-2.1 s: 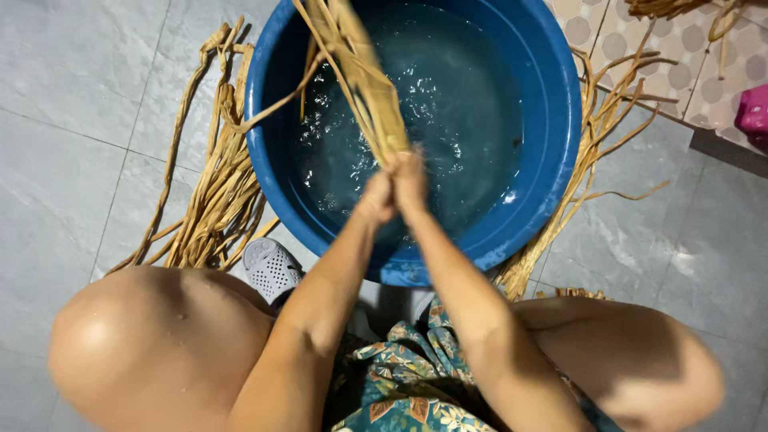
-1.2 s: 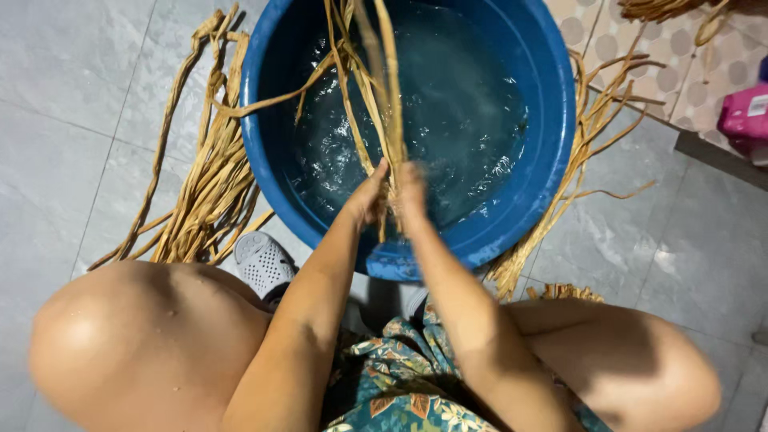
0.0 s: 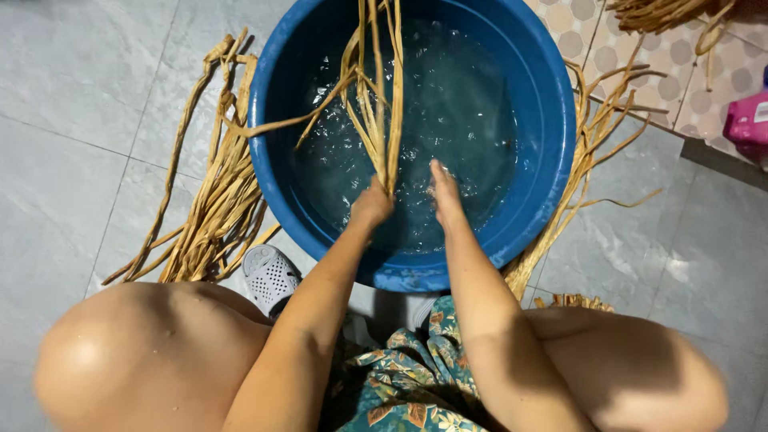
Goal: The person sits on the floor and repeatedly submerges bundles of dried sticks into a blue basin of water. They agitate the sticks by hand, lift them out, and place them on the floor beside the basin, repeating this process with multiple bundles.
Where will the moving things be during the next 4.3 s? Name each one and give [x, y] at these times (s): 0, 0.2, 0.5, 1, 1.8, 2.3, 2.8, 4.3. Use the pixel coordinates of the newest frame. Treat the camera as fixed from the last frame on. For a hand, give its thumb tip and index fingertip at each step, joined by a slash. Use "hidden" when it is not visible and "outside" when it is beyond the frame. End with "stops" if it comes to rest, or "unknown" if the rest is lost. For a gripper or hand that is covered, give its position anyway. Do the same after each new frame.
bundle of dried tan stalks: [378, 114] [396, 135] [414, 150] [396, 129] [363, 132] [397, 150] [397, 150] [466, 186]
left hand: [399, 190]/[384, 182] [426, 232]/[421, 224] [404, 169]/[409, 195] [393, 143]/[415, 145] [348, 135]/[373, 143] [409, 177]/[397, 166] [382, 138]/[404, 155] [472, 197]/[457, 212]
right hand: [424, 157]/[427, 161] [389, 168]/[401, 158] [412, 169]/[409, 170] [404, 135]/[411, 129] [357, 159]/[364, 142] [412, 137]/[401, 139] [390, 156]/[390, 151] [482, 115]/[472, 120]

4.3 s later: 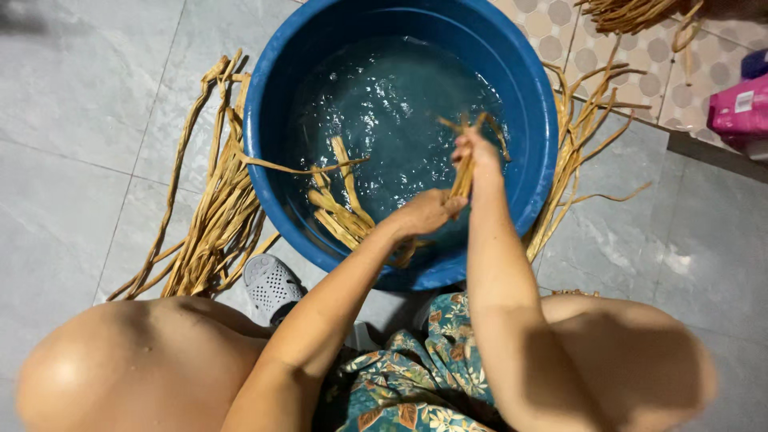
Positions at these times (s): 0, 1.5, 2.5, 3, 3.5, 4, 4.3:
bundle of dried tan stalks: [460, 190] [403, 158] [419, 67] [435, 66] [413, 78] stops
left hand: [466, 199]/[452, 215] [395, 214]/[395, 210] [392, 104]/[403, 100] [398, 129]/[403, 127] [408, 148]/[407, 145] [398, 141]/[403, 131] [403, 147]/[408, 151]
right hand: [471, 120]/[462, 126] [390, 211]/[389, 214] [424, 107]/[419, 82] [444, 83]/[444, 70] [422, 97]/[422, 94] [416, 114]/[417, 104] [407, 131]/[409, 113]

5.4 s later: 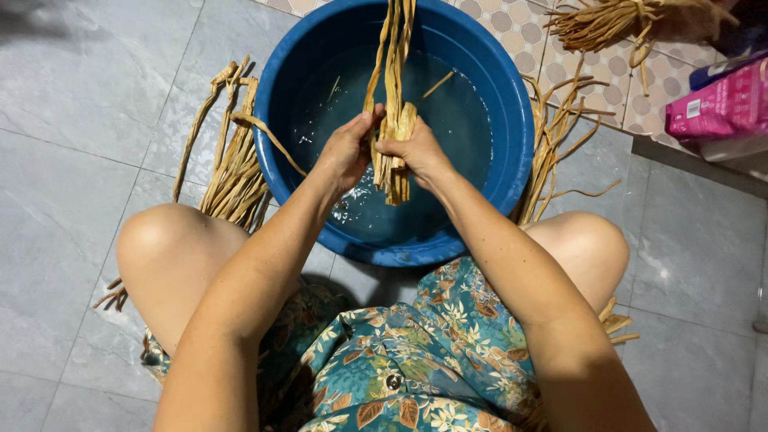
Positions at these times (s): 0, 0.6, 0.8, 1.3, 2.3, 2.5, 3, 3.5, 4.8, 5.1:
bundle of dried tan stalks: [395, 96] [398, 90] [392, 95] [390, 96] [384, 83] [395, 80] [424, 147] [386, 116] [383, 192] [327, 149]
left hand: [366, 111]/[384, 109] [385, 128]/[398, 137] [389, 139]/[392, 141] [387, 143]/[387, 144] [386, 140]/[391, 141] [390, 151]/[391, 158] [388, 214]/[391, 203] [364, 207]/[368, 205] [299, 228]/[299, 216] [194, 161]/[203, 168]
right hand: [379, 145]/[385, 114] [389, 133]/[395, 107] [389, 124]/[390, 111] [397, 115]/[389, 113] [388, 130]/[383, 145] [388, 133]/[378, 150] [466, 108]/[457, 115] [362, 159]/[356, 160] [454, 145]/[447, 151] [479, 140]/[474, 149]

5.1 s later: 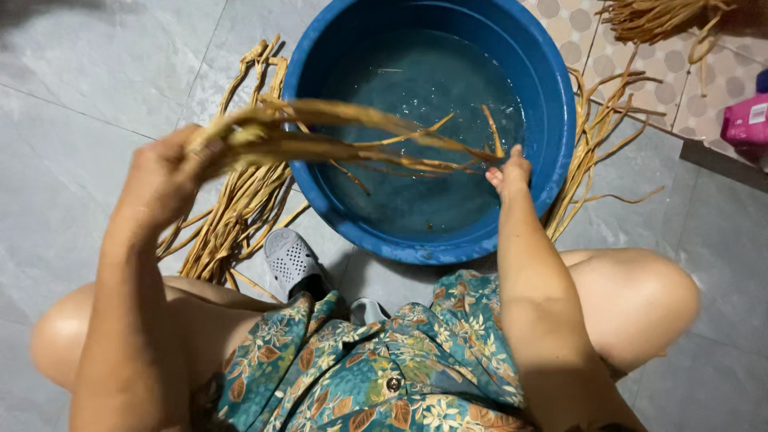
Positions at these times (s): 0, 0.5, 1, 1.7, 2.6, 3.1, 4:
bundle of dried tan stalks: [354, 134] [386, 143] [380, 107] [392, 110] [510, 96] [748, 141] [577, 176]
left hand: [222, 142]/[230, 148] [380, 237]/[375, 240] [268, 144]/[277, 154] [388, 196]/[384, 184] [379, 76]/[379, 78] unknown
right hand: [513, 133]/[506, 142] [354, 175]/[370, 151] [504, 104]/[520, 113] [434, 183]/[440, 181] [664, 132]/[647, 124] [735, 211]/[701, 219] [647, 86]/[643, 62]

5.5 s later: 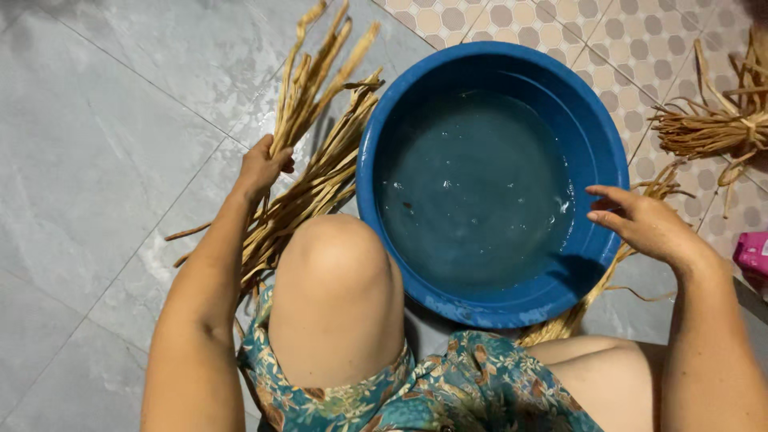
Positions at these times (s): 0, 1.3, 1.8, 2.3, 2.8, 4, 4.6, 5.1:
bundle of dried tan stalks: [282, 138] [508, 160] [495, 161] [467, 162] [462, 171] [463, 177] [462, 166] [457, 168]
right hand: [592, 218]/[591, 191] [479, 203]/[510, 185] [468, 218]/[480, 206] [459, 230]/[459, 222] [456, 229]/[461, 230] [435, 245]/[434, 238] [437, 238]/[434, 236] [437, 204]/[434, 202]

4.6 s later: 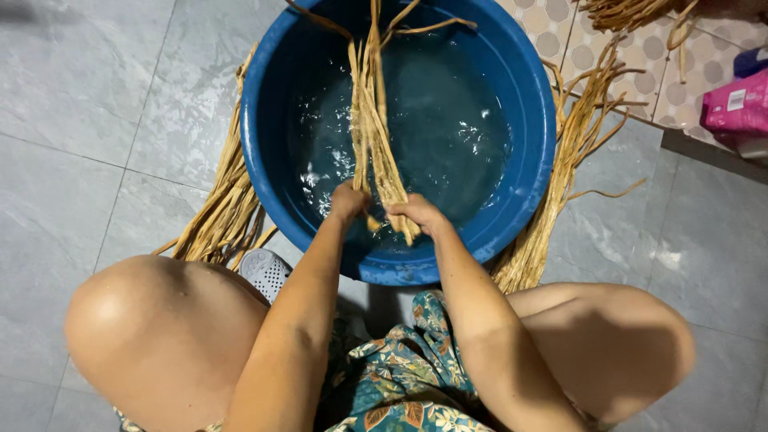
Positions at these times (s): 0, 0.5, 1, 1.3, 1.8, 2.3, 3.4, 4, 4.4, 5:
bundle of dried tan stalks: [372, 120] [360, 126] [371, 122] [357, 128] [356, 121] [391, 151] [385, 138] [434, 159] [383, 153] [411, 180]
left hand: [375, 187]/[371, 181] [369, 157]/[388, 162] [374, 149]/[395, 160] [362, 133]/[384, 135] [354, 143]/[380, 142] [412, 195]/[402, 192] [377, 143]/[399, 149] [426, 200]/[427, 203] [381, 130]/[402, 133] [420, 172]/[417, 185]
right hand: [384, 203]/[382, 202] [367, 168]/[369, 166] [381, 156]/[379, 160] [360, 159]/[373, 141] [370, 157]/[383, 134] [394, 160]/[393, 162] [383, 146]/[386, 146] [424, 139]/[415, 143] [382, 143]/[388, 130] [406, 143]/[398, 144]

